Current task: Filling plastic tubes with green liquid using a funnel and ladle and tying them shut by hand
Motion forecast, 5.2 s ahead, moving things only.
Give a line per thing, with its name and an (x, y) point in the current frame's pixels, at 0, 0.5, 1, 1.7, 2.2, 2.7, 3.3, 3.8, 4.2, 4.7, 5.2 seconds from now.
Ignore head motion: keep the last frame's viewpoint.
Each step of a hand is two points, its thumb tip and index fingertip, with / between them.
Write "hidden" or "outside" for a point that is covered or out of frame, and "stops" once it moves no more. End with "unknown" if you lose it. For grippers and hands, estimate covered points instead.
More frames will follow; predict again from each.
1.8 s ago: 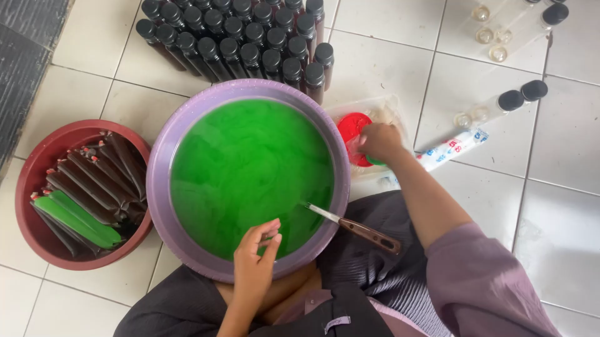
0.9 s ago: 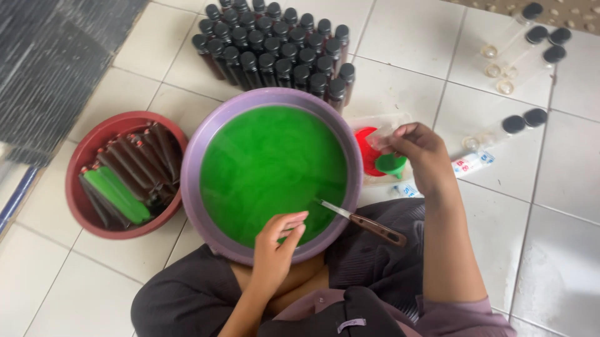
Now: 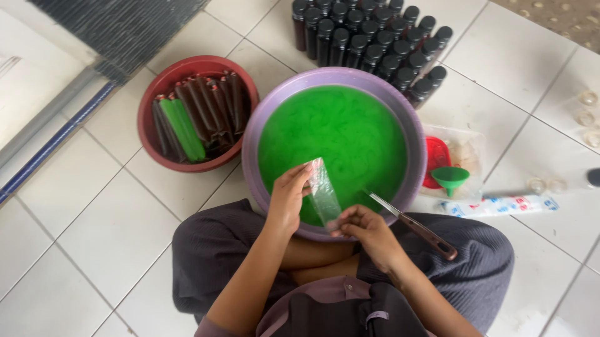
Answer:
clear plastic tube bag: (323, 193) (329, 183) (324, 174) (327, 176) (337, 195) (330, 200) (305, 188) (285, 189) (281, 193) (288, 196) (285, 196)
green plastic funnel: (450, 178) (447, 178) (455, 143) (358, 149) (349, 153) (341, 158) (305, 147) (273, 148) (269, 153) (277, 155) (273, 155)
metal ladle with brown handle: (398, 215) (398, 215) (398, 215) (398, 215) (398, 215) (398, 215) (397, 201) (360, 161) (347, 139) (372, 178) (363, 227)
left hand: (312, 169)/(311, 165) (336, 184)/(325, 185) (336, 177)/(317, 182) (336, 178)/(320, 181) (336, 181)/(331, 169) (341, 182)/(338, 172) (309, 173)/(305, 164) (285, 174)/(277, 165) (282, 177)/(275, 166) (290, 179)/(281, 166) (287, 180)/(277, 189)
right hand: (341, 229)/(338, 218) (458, 170)/(459, 171) (459, 158)/(459, 157) (376, 179)/(377, 169) (364, 180)/(366, 171) (362, 198)/(369, 150) (414, 223)/(418, 202) (370, 174)/(371, 170) (357, 152)/(357, 151) (381, 194)/(383, 196) (382, 248)/(377, 244)

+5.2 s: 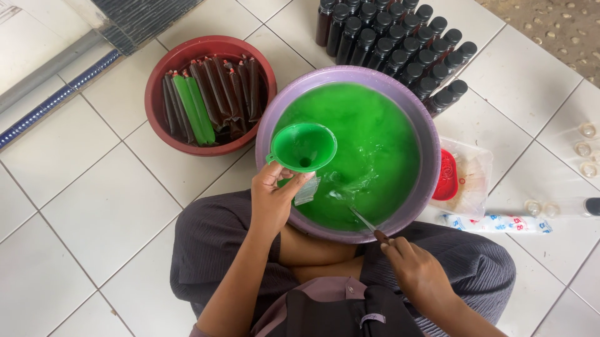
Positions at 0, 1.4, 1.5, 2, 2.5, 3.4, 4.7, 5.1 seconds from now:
green plastic funnel: (303, 148) (294, 148) (292, 149) (285, 149) (288, 150) (296, 155) (289, 156) (297, 147)
metal ladle with brown handle: (373, 230) (364, 171) (370, 183) (387, 235) (357, 187) (406, 165) (404, 210) (441, 190)
left hand: (309, 175)/(298, 183) (302, 176)/(296, 162) (302, 175)/(295, 162) (296, 175)/(294, 167) (297, 175)/(295, 169) (306, 178)/(300, 166) (297, 183)/(291, 174) (306, 174)/(305, 165)
right hand: (391, 254)/(386, 248) (374, 190)/(371, 188) (381, 204)/(379, 202) (406, 263)/(396, 254) (372, 207)/(366, 201) (414, 184)/(412, 188) (451, 196)/(429, 204) (521, 177)/(483, 186)

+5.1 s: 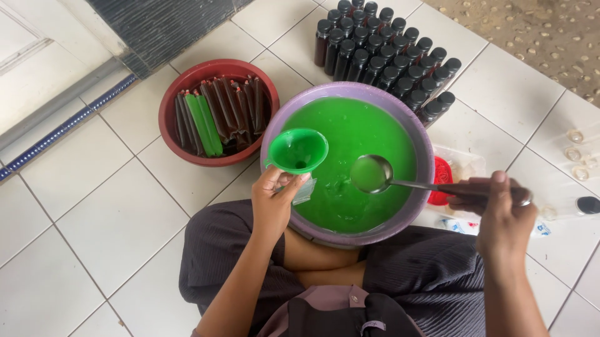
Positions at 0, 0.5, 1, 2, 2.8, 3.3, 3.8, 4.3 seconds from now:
clear plastic tube bag: (304, 191) (322, 180) (335, 163) (334, 164) (322, 165) (319, 167) (317, 170) (323, 173)
green plastic funnel: (297, 152) (330, 139) (351, 128) (344, 127) (329, 118) (325, 122) (324, 123) (333, 127)
metal ladle with brown handle: (429, 186) (493, 118) (490, 113) (469, 144) (430, 162) (394, 182) (432, 153) (498, 97)
left hand: (306, 175)/(305, 167) (332, 163)/(325, 168) (348, 146)/(340, 138) (341, 142)/(341, 138) (327, 144)/(324, 133) (323, 144)/(321, 132) (322, 147)/(319, 137) (333, 151)/(330, 138)
right hand: (500, 171)/(469, 183) outside/(576, 105) outside/(564, 107) (587, 228)/(548, 184) (452, 202)/(444, 195) (430, 187)/(417, 188) (518, 139)/(473, 152) outside/(590, 79)

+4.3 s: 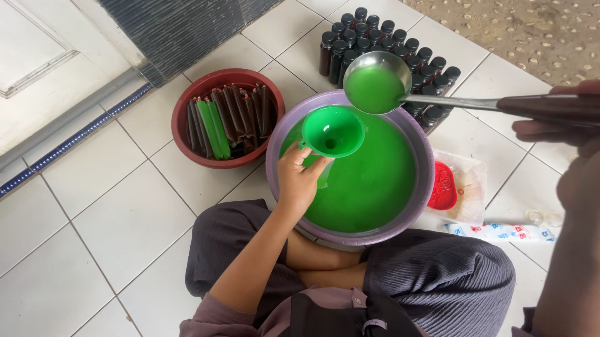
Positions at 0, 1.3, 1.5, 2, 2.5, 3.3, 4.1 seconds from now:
clear plastic tube bag: (323, 175) (331, 163) (330, 162) (329, 160) (327, 154) (340, 168) (345, 175)
green plastic funnel: (333, 132) (340, 128) (337, 126) (335, 121) (322, 111) (308, 137) (347, 133)
metal ladle with brown handle: (487, 104) (460, 116) (454, 121) (436, 160) (490, 185) (469, 221) (472, 221)
left hand: (333, 154)/(329, 143) (338, 141)/(337, 136) (336, 139)/(335, 134) (334, 136)/(335, 132) (329, 133)/(320, 135) (328, 155)/(326, 152) (346, 156)/(348, 149)
right hand: outside/(573, 86) outside/(553, 124) outside/(534, 144) (495, 279)/(477, 215) (494, 289)/(519, 216) (501, 238)/(504, 238) (373, 152)/(376, 137)

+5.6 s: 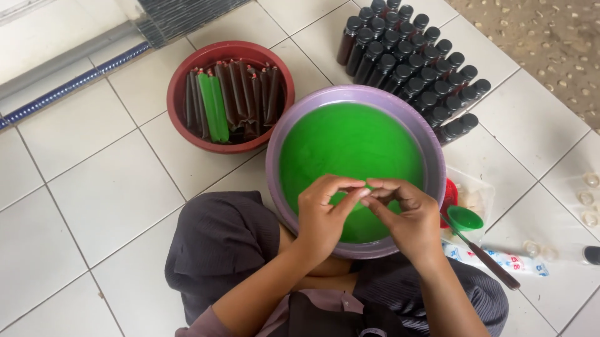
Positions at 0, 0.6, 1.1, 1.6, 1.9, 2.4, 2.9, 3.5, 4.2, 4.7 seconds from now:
clear plastic tube bag: (356, 204) (373, 205) (355, 209) (353, 202) (347, 201) (354, 204) (332, 209) (334, 214) (373, 243) (325, 237)
red rubber band: hidden hidden hidden hidden hidden hidden hidden hidden (389, 195) (343, 200)
left hand: (367, 190)/(365, 184) (376, 194)/(380, 190) (362, 148)/(363, 156) (343, 143)/(343, 150) (331, 147)/(334, 154) (335, 151)/(341, 155) (318, 159)/(324, 165) (319, 164)/(326, 170) (387, 199)/(389, 207) (333, 204)/(335, 216)
right hand: (362, 200)/(369, 185) (378, 190)/(380, 178) (351, 228)/(341, 230) (370, 224)/(346, 226) (361, 233)/(355, 231) (396, 215)/(375, 216) (455, 196)/(450, 197) (457, 201)/(452, 198) (391, 197)/(394, 190) (357, 204)/(348, 200)

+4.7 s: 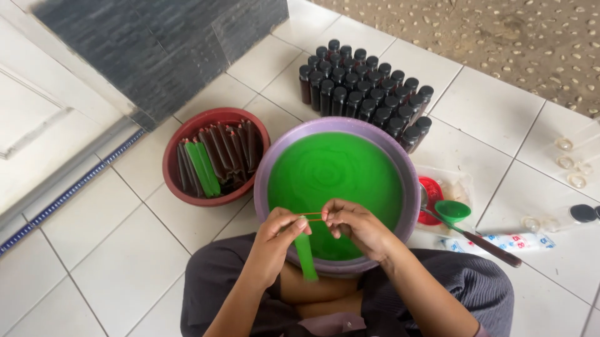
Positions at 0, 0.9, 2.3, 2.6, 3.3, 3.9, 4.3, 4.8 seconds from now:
clear plastic tube bag: (305, 252) (330, 147) (349, 246) (436, 176) (340, 196) (367, 184) (327, 239) (315, 252)
red rubber band: (314, 216) hidden (348, 167) (352, 165) (360, 161) (340, 193) (320, 215) (318, 235)
left hand: (304, 221)/(310, 232) (334, 121)/(341, 120) (346, 168)/(350, 176) (349, 163)/(355, 173) (341, 162)/(348, 169) (318, 175)/(332, 180) (314, 201)/(325, 202) (314, 214)/(321, 216)
right hand: (328, 217)/(321, 216) (408, 127)/(403, 137) (361, 164)/(359, 183) (343, 198)/(346, 211) (387, 163)/(386, 175) (372, 204)/(369, 216) (319, 224)/(312, 216) (319, 253)/(327, 251)

